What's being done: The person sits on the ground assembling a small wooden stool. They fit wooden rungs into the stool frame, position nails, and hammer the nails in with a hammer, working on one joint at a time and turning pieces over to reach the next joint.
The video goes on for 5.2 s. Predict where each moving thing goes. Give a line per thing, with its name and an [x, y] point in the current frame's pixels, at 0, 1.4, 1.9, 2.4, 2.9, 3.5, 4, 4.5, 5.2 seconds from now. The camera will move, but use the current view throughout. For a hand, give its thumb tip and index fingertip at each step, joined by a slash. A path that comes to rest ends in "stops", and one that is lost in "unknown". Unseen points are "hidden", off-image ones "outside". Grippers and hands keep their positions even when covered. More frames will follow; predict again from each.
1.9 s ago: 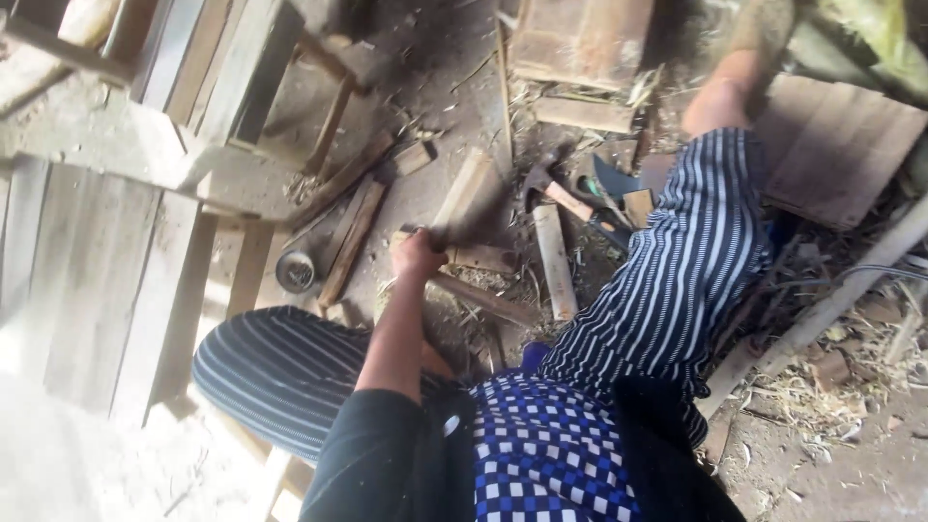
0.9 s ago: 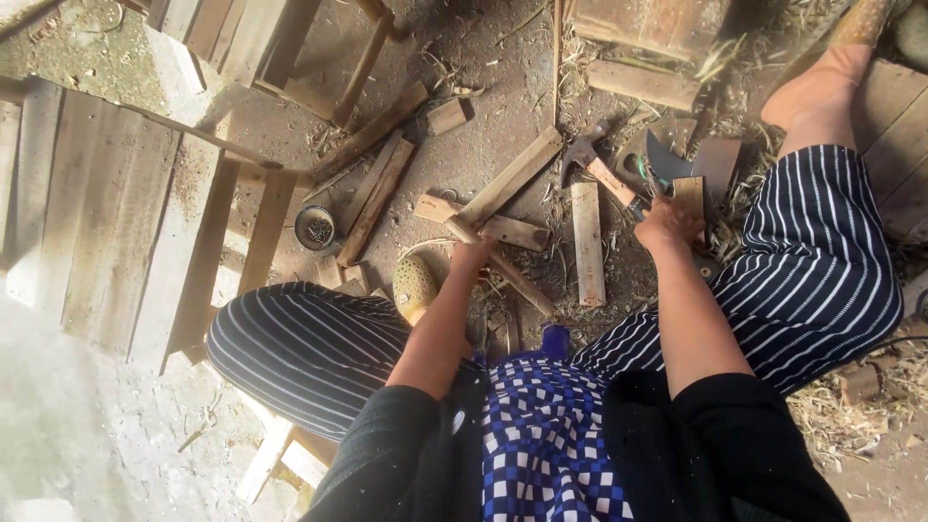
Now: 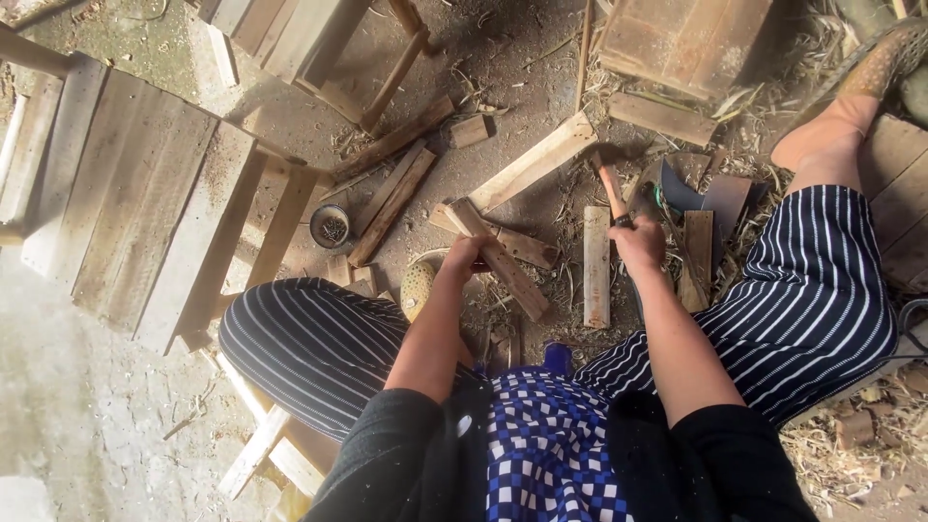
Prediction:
L-shaped wooden leg and rung piece: [522, 171] [561, 169] [575, 188] [579, 205] [575, 244] [561, 236] [546, 232] [527, 232] [521, 216]
claw hammer: [615, 200] [562, 206] stops
left hand: [492, 234]/[485, 233] [474, 189]/[511, 197] [513, 222]/[522, 221] [522, 239]/[525, 232] [533, 276]/[530, 269] [517, 282]/[518, 253] [498, 257]/[501, 234] [521, 217]/[535, 194] [545, 245]/[533, 205]
right hand: [613, 234]/[621, 232] [641, 167]/[642, 159] [616, 176]/[633, 149] [589, 188]/[627, 146] [557, 196]/[596, 162] [559, 207]/[579, 178] [553, 208]/[557, 190] [547, 211]/[547, 189] [544, 203]/[535, 201]

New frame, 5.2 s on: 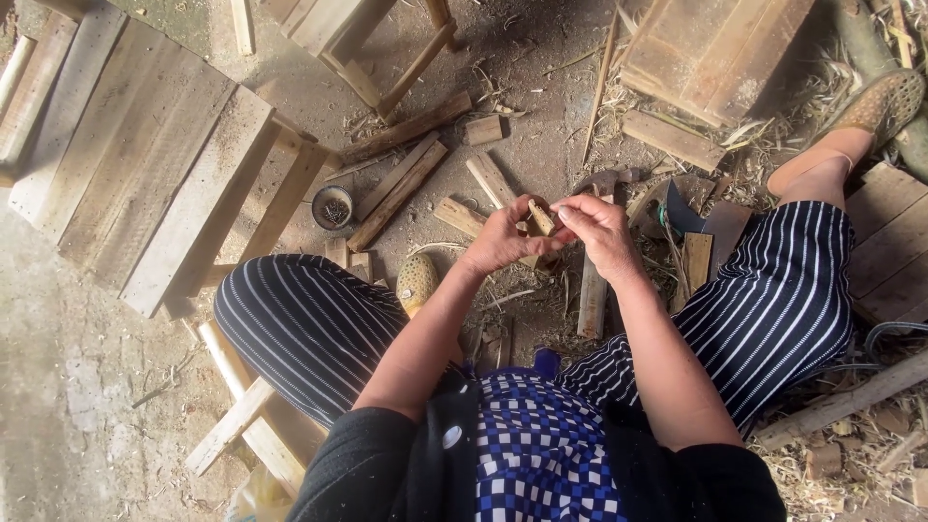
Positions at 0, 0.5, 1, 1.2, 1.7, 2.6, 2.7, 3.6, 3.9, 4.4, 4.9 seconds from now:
L-shaped wooden leg and rung piece: [538, 220] [532, 221] [529, 223] [513, 219] [514, 189] [514, 203] [528, 189] [495, 189] stops
claw hammer: [606, 188] [606, 188] [606, 188] [606, 188] [606, 188] [606, 188] [606, 188] [611, 228] [613, 228] [612, 209] [549, 222]
left hand: [558, 251]/[550, 211] [563, 246]/[543, 210] [555, 251]/[536, 221] [539, 253]/[526, 218] [522, 251]/[509, 217] [513, 230]/[517, 234] [521, 223]/[524, 225] [508, 205]/[490, 193] [497, 199]/[486, 196] [496, 196]/[488, 195] [492, 191]/[491, 192]
right hand: [563, 210]/[553, 207] [544, 215]/[544, 223] [541, 218]/[539, 225] [533, 217]/[524, 220] [517, 246]/[505, 222] [511, 292]/[510, 273] [515, 294]/[513, 272] [610, 264]/[621, 249] [622, 265]/[630, 259] [617, 251]/[624, 242] [584, 260]/[584, 241]

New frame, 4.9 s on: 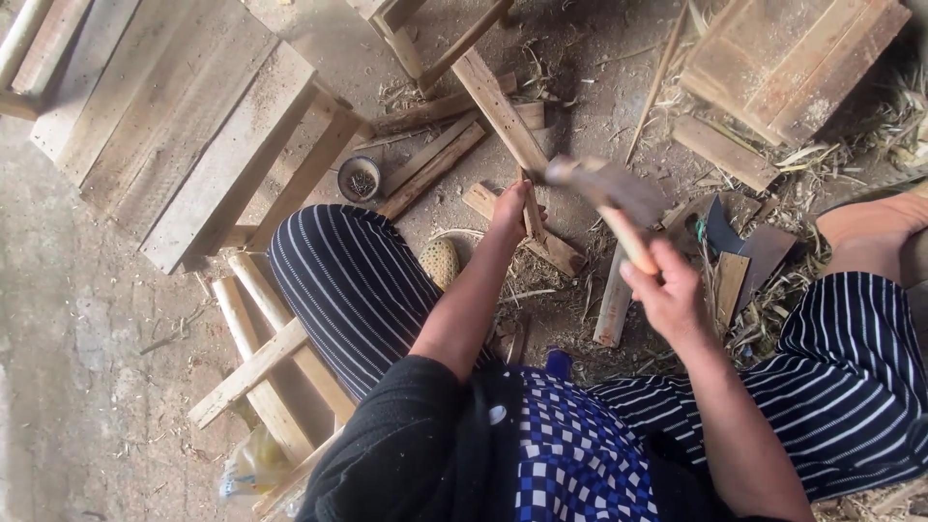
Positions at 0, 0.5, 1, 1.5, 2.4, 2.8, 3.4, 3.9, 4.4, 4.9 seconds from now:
L-shaped wooden leg and rung piece: [526, 180] [524, 187] [521, 186] [524, 182] [527, 182] [526, 180] [547, 172] [491, 139] [459, 207] [442, 202]
claw hammer: [629, 239] [609, 274] [611, 274] [611, 275] [606, 278] [606, 277] [671, 243] [739, 149] [584, 211] [546, 231]
left hand: [525, 180]/[522, 181] [519, 181]/[519, 185] [516, 183]/[515, 188] [523, 189]/[520, 188] [523, 187]/[520, 186] [521, 187]/[521, 187] [553, 188]/[542, 158] [514, 152]/[482, 117] [473, 174]/[465, 150] [437, 212]/[430, 195]
right hand: [625, 267]/[626, 246] [620, 293]/[619, 266] [628, 294]/[626, 265] [627, 297]/[627, 269] [622, 300]/[622, 272] [622, 299]/[622, 270] [683, 269]/[691, 244] [700, 163]/[704, 146] [583, 219]/[581, 223] [551, 241]/[553, 237]

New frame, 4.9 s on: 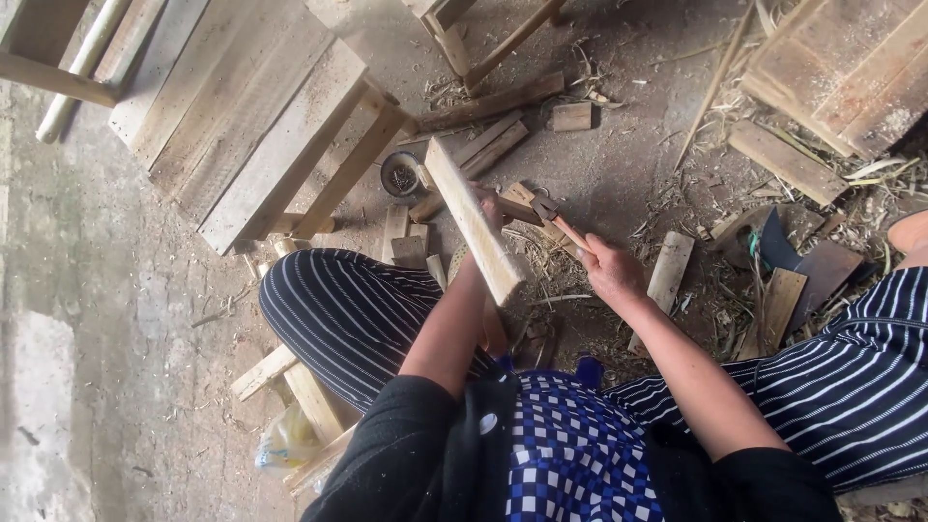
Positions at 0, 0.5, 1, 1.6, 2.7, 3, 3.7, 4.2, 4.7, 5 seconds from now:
L-shaped wooden leg and rung piece: [473, 203] [461, 200] [472, 192] [537, 189] [574, 193] [566, 190] [554, 193] [555, 192] [540, 187] [528, 186]
claw hammer: [577, 239] [571, 231] [601, 221] [632, 246] [637, 286] stops
left hand: [466, 213]/[460, 194] [480, 191]/[473, 177] [488, 188]/[478, 178] [537, 181]/[526, 162] [560, 175]/[556, 153] [555, 176]/[549, 153] [550, 180]/[544, 154] [551, 184]/[545, 157] [541, 178]/[529, 151] [529, 175]/[518, 161]
right hand: [581, 250]/[584, 245] [579, 243]/[580, 228] [600, 232]/[601, 237] [620, 251]/[632, 242] [680, 228]/[691, 208] [669, 228]/[677, 212] [653, 251]/[661, 228] [645, 254]/[654, 243] [630, 234]/[635, 228] [607, 229]/[610, 224]

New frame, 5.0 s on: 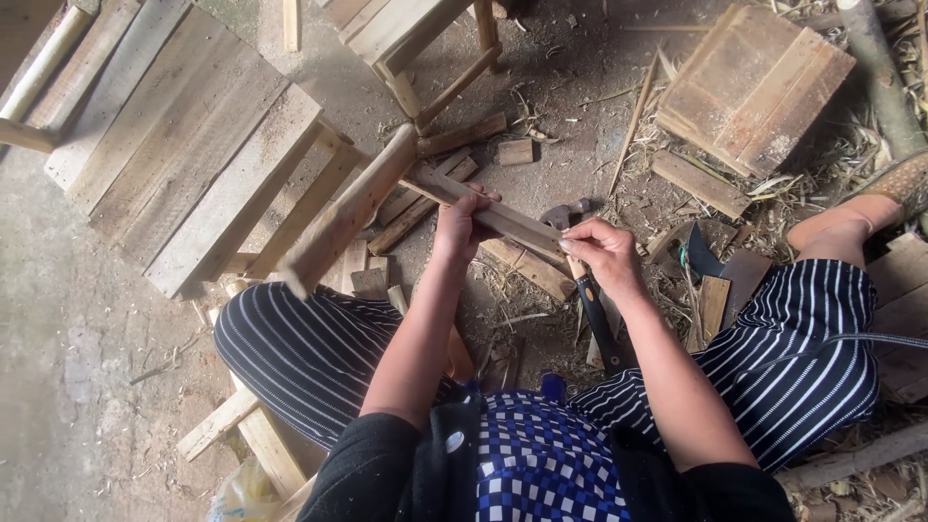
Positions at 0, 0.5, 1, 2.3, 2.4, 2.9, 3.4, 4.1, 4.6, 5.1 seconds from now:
L-shaped wooden leg and rung piece: [486, 210] [429, 225] [430, 228] [431, 225] [430, 226] [430, 228] [486, 221] [512, 219] [513, 228] [507, 233]
claw hammer: [586, 287] [573, 262] [576, 264] [561, 289] [559, 288] [557, 287] [585, 272] [623, 245] [616, 243] [616, 247]
left hand: [486, 201]/[475, 188] [454, 227]/[458, 230] [452, 229]/[456, 234] [449, 235]/[451, 238] [449, 235]/[451, 238] [449, 233]/[450, 237] [483, 198]/[481, 201] [515, 194]/[512, 192] [509, 207]/[502, 195] [439, 176]/[436, 175]
right hand: [560, 245]/[562, 240] [556, 276]/[564, 258] [581, 301]/[583, 260] [567, 306]/[565, 293] [566, 305]/[563, 292] [564, 301]/[567, 296] [577, 283]/[579, 283] [590, 258]/[604, 247] stops

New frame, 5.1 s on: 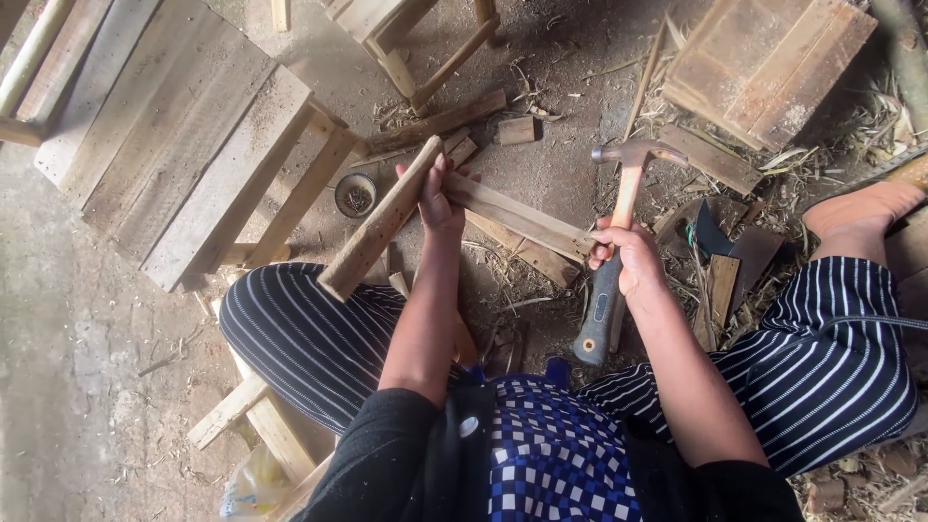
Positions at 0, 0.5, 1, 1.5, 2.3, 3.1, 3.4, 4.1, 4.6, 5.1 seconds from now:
L-shaped wooden leg and rung piece: [508, 212] [471, 237] [466, 239] [470, 241] [473, 243] [491, 191] [486, 176] [454, 160] [456, 154] [433, 133]
claw hammer: [621, 223] [598, 247] [571, 261] [587, 257] [593, 257] [597, 259] [606, 256] [625, 279] stops
short worn wooden block: [525, 248] [525, 248] [525, 248] [525, 248] [525, 248] [525, 248] [525, 248] [519, 258] [515, 248] [500, 263]
left hand: [435, 154]/[433, 153] [410, 207]/[401, 211] [394, 220]/[385, 222] [405, 225]/[406, 231] [414, 225]/[411, 228] [414, 191]/[412, 199] [383, 140]/[381, 130] [309, 100]/[311, 76] [314, 94]/[319, 72] [264, 84]/[263, 59]
right hand: [594, 237]/[602, 223] [588, 250]/[591, 270] [567, 271]/[575, 287] [580, 264]/[573, 272] [587, 255]/[584, 265] [589, 272]/[604, 268] [614, 275]/[623, 264] [558, 298]/[562, 284] [537, 291]/[537, 276] [530, 258]/[530, 262]

